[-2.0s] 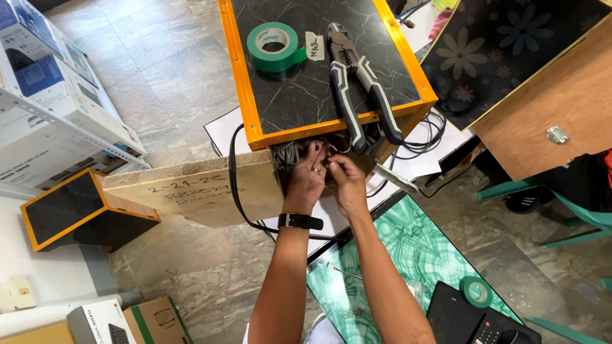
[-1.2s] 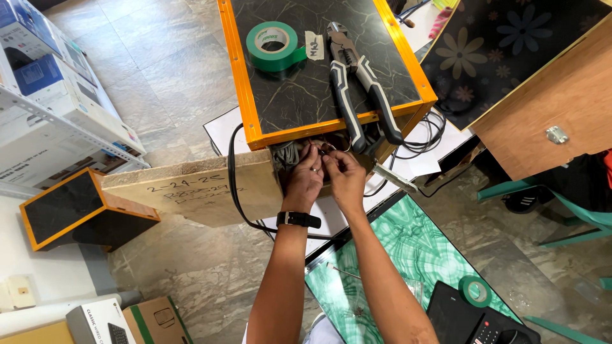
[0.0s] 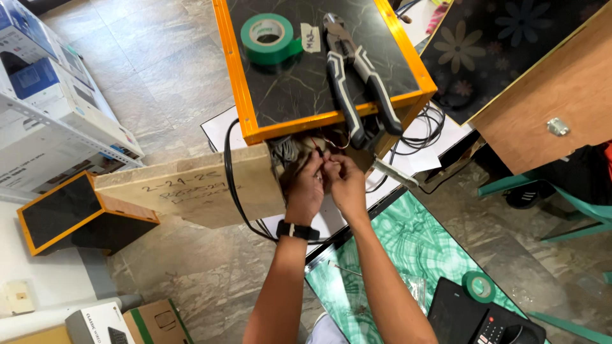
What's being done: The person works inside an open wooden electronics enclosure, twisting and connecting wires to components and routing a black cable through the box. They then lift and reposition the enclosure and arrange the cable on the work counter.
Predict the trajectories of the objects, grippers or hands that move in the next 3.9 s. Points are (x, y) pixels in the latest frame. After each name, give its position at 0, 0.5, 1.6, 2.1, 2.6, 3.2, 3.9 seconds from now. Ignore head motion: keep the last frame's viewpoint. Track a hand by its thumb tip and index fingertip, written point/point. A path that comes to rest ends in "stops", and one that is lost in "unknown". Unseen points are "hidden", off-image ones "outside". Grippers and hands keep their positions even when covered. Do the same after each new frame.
green tape roll: (268, 37) (268, 37) (268, 37) (268, 37) (268, 37) (337, 67) (380, 259)
black and grey pliers: (354, 75) (354, 75) (354, 75) (354, 75) (354, 75) (417, 115) (403, 268)
thin red wire: (318, 151) (343, 179) (342, 189) (355, 178) hidden hidden (349, 170)
left hand: (317, 156)/(323, 151) (344, 192)/(348, 183) (338, 215)/(341, 206) (350, 210)/(361, 205) (334, 99)/(337, 63) (376, 98)/(391, 52) (392, 283)/(396, 272)
right hand: (330, 165)/(331, 159) (352, 201)/(353, 197) (353, 179)/(353, 173) (374, 180)/(372, 174) (386, 113)/(434, 87) (428, 147)/(486, 101) (400, 297)/(428, 283)

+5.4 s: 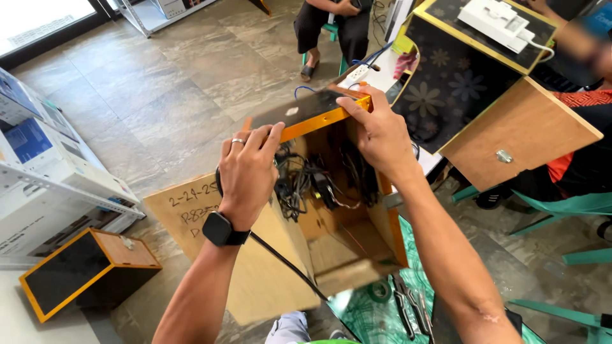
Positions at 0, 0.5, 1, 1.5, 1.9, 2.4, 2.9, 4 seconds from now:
orange-trimmed wooden enclosure: (330, 196) (320, 196) (309, 192) (299, 187) (301, 183) (300, 178) stops
left hand: (265, 155)/(280, 124) (262, 125)/(270, 106) (259, 118)/(265, 106) (266, 123)/(267, 107) (265, 129)/(270, 119) (269, 123)/(269, 118) stops
right hand: (363, 123)/(341, 101) (328, 108)/(328, 83) (317, 107)/(324, 91) (289, 143)/(296, 138) (295, 145)/(304, 141) (298, 136)/(309, 132) (300, 134)/(309, 132) (301, 136)/(315, 134)

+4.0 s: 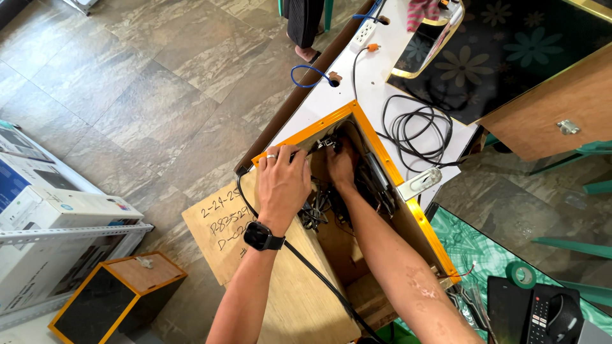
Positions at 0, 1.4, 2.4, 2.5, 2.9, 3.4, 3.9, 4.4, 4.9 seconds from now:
small circuit board with blue terminal: hidden (331, 183) (334, 182) (331, 180) (328, 179) (329, 174) (326, 173) (315, 169) (316, 171)
thin wire with white connector: hidden hidden (472, 272) (459, 261) (357, 196) (338, 177) (344, 175) (342, 183) (340, 181)
left hand: (306, 162)/(304, 153) (330, 190)/(333, 172) (332, 186)/(335, 167) (330, 186)/(333, 167) (327, 181)/(330, 162) (325, 179)/(329, 160) (319, 175)/(328, 159) (313, 175)/(316, 158) (316, 179)/(318, 163)
right hand: (329, 145)/(342, 137) (349, 191)/(341, 165) (469, 277)/(471, 275) (454, 265)/(457, 262) (360, 200)/(355, 195) (340, 180)/(341, 177) (348, 177)/(345, 175) (343, 186)/(345, 168) (332, 198)/(327, 191)

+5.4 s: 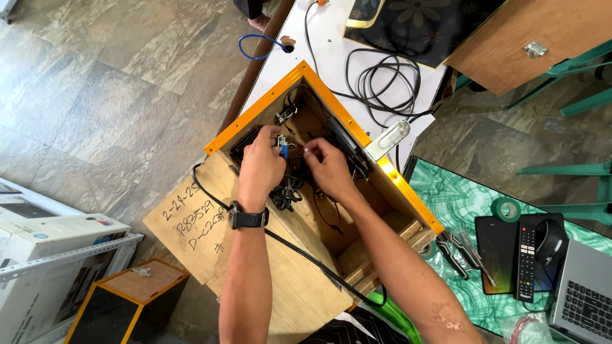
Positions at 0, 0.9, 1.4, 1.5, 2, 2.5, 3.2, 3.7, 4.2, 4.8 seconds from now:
small circuit board with blue terminal: (283, 147) (287, 148) (290, 150) (291, 150) (294, 165) (281, 159) (268, 155) stops
thin wire with white connector: (306, 150) (302, 149) (305, 148) (306, 148) (301, 162) (309, 155) (303, 150) stops
left hand: (274, 151)/(278, 129) (282, 150)/(284, 134) (285, 151)/(293, 135) (285, 150)/(293, 135) (288, 177)/(290, 163) (277, 171)/(279, 152) (266, 164)/(267, 149) (262, 162)/(265, 135) stops
right hand: (305, 154)/(307, 151) (297, 152)/(297, 149) (299, 152)/(299, 150) (300, 152)/(299, 151) (297, 165)/(295, 164) (310, 159)/(309, 151) (299, 153)/(296, 151) (299, 161)/(295, 159) (306, 159)/(298, 154) (309, 155)/(301, 152)

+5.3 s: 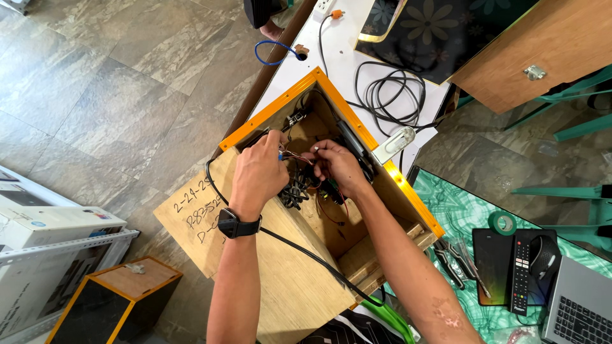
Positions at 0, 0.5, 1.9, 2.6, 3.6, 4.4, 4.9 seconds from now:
small circuit board with blue terminal: (281, 153) (279, 152) (280, 152) (280, 154) (287, 161) (296, 171) (296, 171)
thin wire with white connector: (315, 148) (313, 142) (296, 130) (300, 139) (296, 127) hidden hidden
left hand: (276, 160)/(281, 139) (275, 159)/(279, 140) (277, 161)/(280, 144) (275, 162)/(280, 143) (280, 163)/(285, 150) (288, 149)/(288, 146) (302, 137)/(293, 127)
right hand: (320, 151)/(314, 151) (317, 145)/(309, 142) (316, 152)/(309, 128) (310, 148)/(303, 144) (308, 148)/(307, 152) (303, 163)/(320, 159) (303, 164)/(321, 158)

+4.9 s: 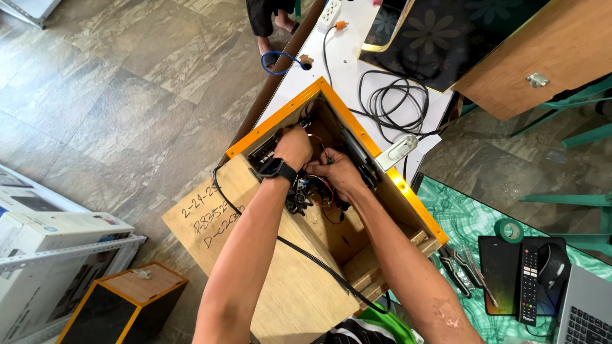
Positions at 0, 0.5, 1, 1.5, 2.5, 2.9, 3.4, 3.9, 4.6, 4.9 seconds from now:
small circuit board with blue terminal: (302, 181) (302, 181) (302, 181) (302, 181) (302, 181) (302, 181) (304, 165) hidden hidden hidden
left hand: (307, 144)/(299, 134) (305, 146)/(299, 136) (310, 140)/(302, 139) (313, 137)/(312, 146) (307, 153)/(300, 150) (312, 153)/(310, 139) (298, 172)/(309, 146) (303, 171)/(299, 165) (300, 169)/(293, 162) (301, 170)/(293, 162)
right hand: (308, 170)/(326, 164) (319, 157)/(315, 157) (314, 157)/(313, 158) (317, 161)/(315, 160) (326, 165)/(322, 157) (315, 161)/(313, 162) (315, 154)/(313, 156) (309, 156)/(306, 156) (302, 153)/(302, 153) (303, 154)/(302, 152)

